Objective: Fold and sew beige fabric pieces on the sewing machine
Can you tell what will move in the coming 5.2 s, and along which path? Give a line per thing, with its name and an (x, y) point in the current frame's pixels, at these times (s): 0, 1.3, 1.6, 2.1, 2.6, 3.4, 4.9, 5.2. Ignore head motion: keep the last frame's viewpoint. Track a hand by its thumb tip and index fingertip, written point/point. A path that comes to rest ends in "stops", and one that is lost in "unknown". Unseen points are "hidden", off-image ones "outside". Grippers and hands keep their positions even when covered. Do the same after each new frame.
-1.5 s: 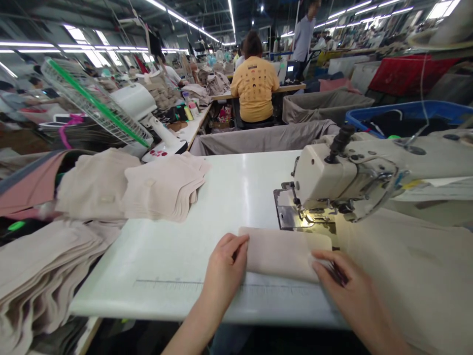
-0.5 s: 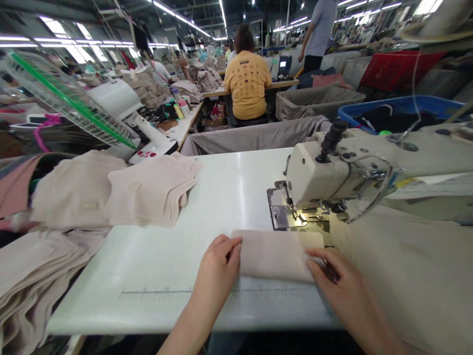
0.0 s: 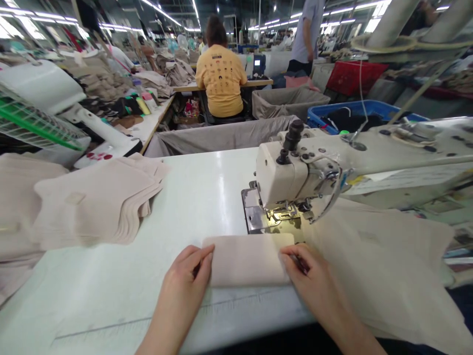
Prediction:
beige fabric piece: (248, 260) (256, 247) (258, 231) (261, 223) (259, 220) (250, 196) (245, 188) (230, 250)
dark thread snips: (299, 263) (286, 266) (278, 267) (275, 263) (274, 257) (271, 243) (272, 252) (281, 262)
left hand: (211, 253)/(217, 253) (230, 233)/(228, 232) (257, 210)/(256, 198) (260, 205)/(265, 197) unknown
right hand: (284, 255)/(281, 259) (287, 262)/(280, 257) (277, 263)/(273, 254) (275, 260)/(270, 251) (274, 257)/(269, 249) (273, 245)/(263, 227) (276, 253)/(267, 237) (285, 262)/(273, 248)

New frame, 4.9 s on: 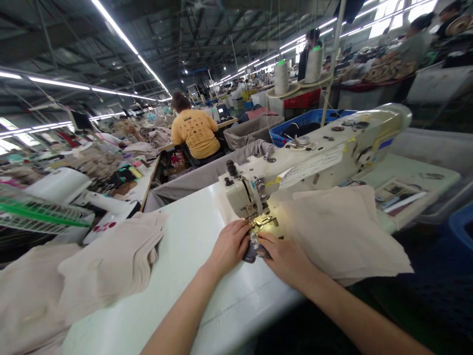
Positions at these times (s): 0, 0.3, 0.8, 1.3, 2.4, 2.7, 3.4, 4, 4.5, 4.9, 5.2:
beige fabric piece: (228, 210) (228, 263) (226, 252) (220, 233) (220, 260) (234, 274) (224, 260) (226, 252) (225, 251) (227, 244) (223, 233)
dark thread snips: (262, 253) (270, 258) (267, 258) (261, 246) (270, 256) (278, 255) (276, 273) (272, 260) (271, 257) (271, 259) (264, 246)
left hand: (250, 237)/(255, 228) (264, 266)/(266, 250) (260, 260)/(263, 247) (250, 235)/(253, 229) (248, 261)/(253, 246) (225, 247)/(227, 246) (259, 253)/(260, 241) (263, 244)/(258, 234) (260, 247)/(260, 235) (263, 256)/(264, 257) (257, 240)/(256, 245)
right hand: (264, 252)/(256, 243) (272, 257)/(262, 250) (273, 257)/(261, 249) (264, 245)/(255, 241) (271, 254)/(265, 245) (279, 253)/(267, 242) (286, 269)/(265, 262) (281, 256)/(263, 252) (280, 254)/(263, 250) (280, 255)/(262, 248) (270, 242)/(256, 239)

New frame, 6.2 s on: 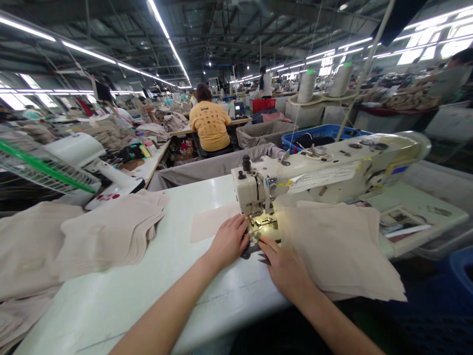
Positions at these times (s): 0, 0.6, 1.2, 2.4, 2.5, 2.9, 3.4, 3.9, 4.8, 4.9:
beige fabric piece: (220, 220) (249, 282) (260, 275) (256, 250) (254, 243) (254, 241) (253, 240) (250, 240) (231, 238) (223, 212)
dark thread snips: (263, 257) (262, 262) (264, 259) (265, 259) (262, 252) (275, 251) (273, 260) (274, 261) (274, 262) (279, 263)
left hand: (249, 234)/(251, 221) (249, 245)/(255, 241) (254, 243)/(257, 234) (258, 262)/(261, 256) (257, 254)/(259, 251) (252, 248)/(258, 239) (252, 249)/(258, 241) (252, 255)/(255, 236) (232, 268)/(239, 257) (226, 244)/(232, 233)
right hand: (273, 257)/(258, 244) (261, 261)/(255, 247) (269, 259)/(256, 247) (270, 260)/(258, 249) (267, 253)/(256, 243) (277, 253)/(268, 248) (278, 263)/(268, 255) (279, 263)/(268, 255) (282, 264)/(268, 255) (287, 264)/(272, 253)

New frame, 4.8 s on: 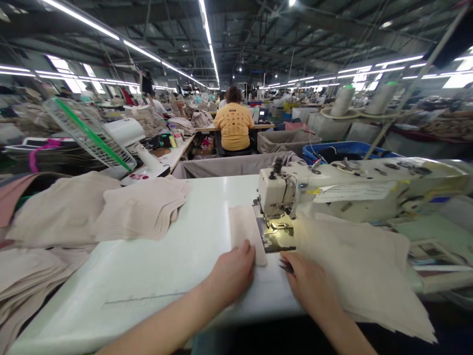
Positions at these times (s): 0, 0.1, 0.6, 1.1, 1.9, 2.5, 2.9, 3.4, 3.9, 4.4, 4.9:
beige fabric piece: (246, 233) (241, 207) hidden hidden hidden hidden hidden hidden hidden hidden hidden
beige fabric piece: (355, 267) (355, 267) (355, 267) (355, 267) (355, 267) (355, 259) (352, 261) (277, 264) (259, 245) (258, 248) (255, 250)
dark thread snips: (286, 265) (292, 266) (329, 298) (325, 292) (330, 295) (334, 297) (348, 282) (311, 305) (301, 252) (296, 260) (296, 260)
left hand: (245, 261)/(251, 253) (240, 237)/(246, 228) (246, 229)/(253, 219) (247, 228)/(252, 219) (247, 228)/(253, 219) (247, 228)/(252, 219) (252, 230)/(257, 227) (245, 277)/(258, 271) (234, 247)/(236, 250) (228, 245)/(226, 234) (225, 247)/(233, 246)
right hand: (294, 269)/(280, 257) (300, 269)/(285, 256) (328, 296)/(317, 277) (327, 295)/(319, 284) (328, 295)/(320, 288) (330, 293)/(319, 287) (339, 280)/(325, 276) (286, 342)/(282, 283) (284, 247)/(292, 240) (282, 256)/(283, 258) (283, 255)/(284, 257)

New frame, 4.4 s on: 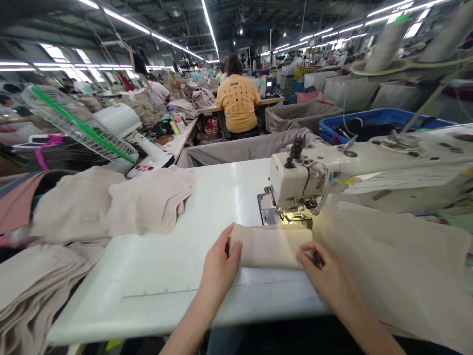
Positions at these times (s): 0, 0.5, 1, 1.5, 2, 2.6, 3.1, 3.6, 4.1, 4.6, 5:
beige fabric piece: (271, 247) (269, 249) (270, 249) (269, 248) (268, 247) (267, 245) (266, 245) (269, 240) (272, 225) (272, 221) (272, 219)
dark thread snips: (316, 258) (315, 257) (316, 257) (315, 256) (316, 255) (314, 253) (312, 251) (306, 254) (291, 256) (290, 254) (289, 249)
left hand: (238, 241)/(235, 227) (235, 243)/(243, 241) (234, 244)/(242, 240) (234, 242)/(243, 239) (235, 240)/(243, 240) (237, 237)/(242, 239) (237, 237)/(241, 238) (239, 231)/(243, 231) (276, 208)/(273, 200) stops
right hand: (300, 253)/(300, 254) (299, 251)/(300, 252) (298, 249)/(301, 251) (298, 248)/(300, 249) (300, 246)/(300, 247) (300, 244)/(299, 249) (299, 242)/(297, 246) (303, 253)/(297, 248) (289, 252)/(285, 246) (288, 251)/(285, 246) (289, 247)/(284, 243)

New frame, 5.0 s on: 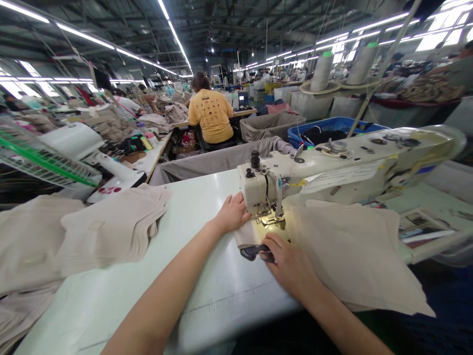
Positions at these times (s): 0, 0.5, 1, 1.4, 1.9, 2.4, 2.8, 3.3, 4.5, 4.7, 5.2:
beige fabric piece: (250, 228) (242, 213) (238, 203) (239, 203) (238, 203) (238, 202) (236, 200) (234, 201) (223, 252) (223, 251) (229, 250)
dark thread snips: (267, 255) (268, 258) (265, 246) (269, 253) (268, 252) (268, 252) (267, 251) (266, 250) (271, 256) (271, 255) (274, 262)
left hand: (251, 214)/(253, 206) (261, 250)/(266, 250) (256, 231)/(261, 228) (253, 231)/(260, 225) (252, 231)/(260, 223) (252, 230)/(259, 224) (253, 230)/(260, 223) (253, 229)/(257, 220) (256, 242)/(262, 234) (256, 242)/(262, 234) (266, 266)/(269, 256)
right hand: (267, 253)/(262, 250) (270, 256)/(261, 245) (268, 246)/(258, 237) (269, 251)/(262, 240) (269, 251)/(262, 239) (269, 251)/(262, 239) (269, 251)/(261, 239) (269, 250)/(261, 240) (281, 257)/(263, 246) (280, 255)/(263, 245) (284, 262)/(265, 249)

